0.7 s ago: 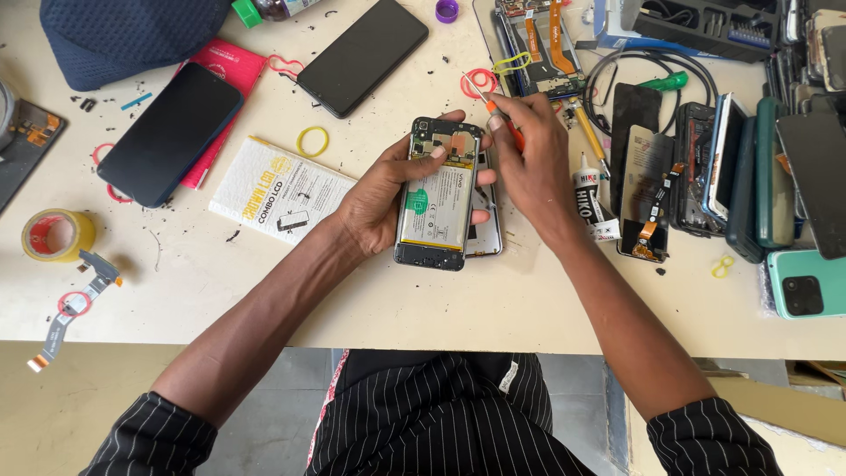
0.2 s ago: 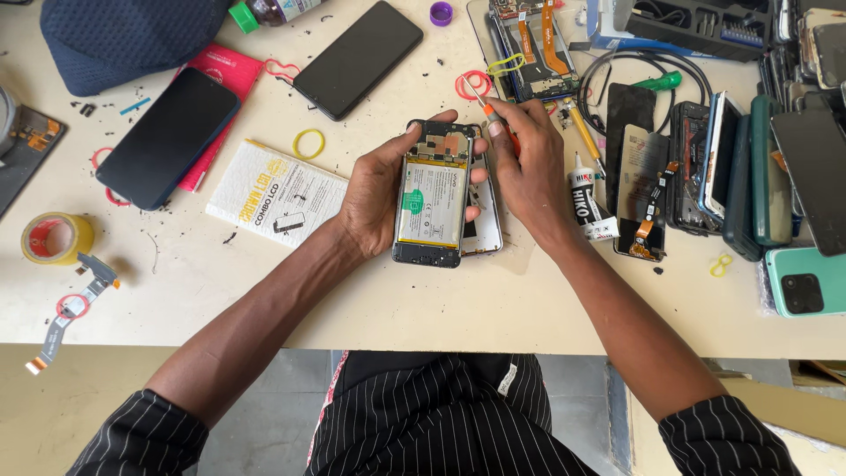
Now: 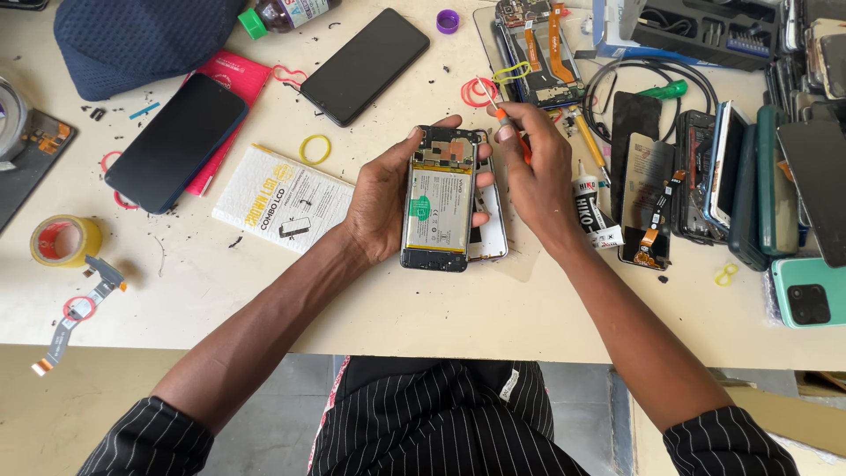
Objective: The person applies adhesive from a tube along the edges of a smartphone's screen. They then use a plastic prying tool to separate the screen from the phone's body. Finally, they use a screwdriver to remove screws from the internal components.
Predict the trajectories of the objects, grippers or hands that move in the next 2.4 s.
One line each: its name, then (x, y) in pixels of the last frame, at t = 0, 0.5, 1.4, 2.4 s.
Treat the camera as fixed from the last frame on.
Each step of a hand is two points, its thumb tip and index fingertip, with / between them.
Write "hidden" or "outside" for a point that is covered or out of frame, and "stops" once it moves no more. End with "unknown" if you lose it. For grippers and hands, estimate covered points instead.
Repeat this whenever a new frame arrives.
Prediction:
orange and grey screwdriver: (508, 124) (500, 152) (495, 153) (495, 120)
left hand: (415, 129)/(462, 119) (401, 121)/(458, 115) (390, 118)/(457, 116) (387, 115)/(458, 112)
right hand: (507, 128)/(499, 108) (461, 180)/(464, 158) (460, 174)/(461, 157) (485, 135)/(478, 121)

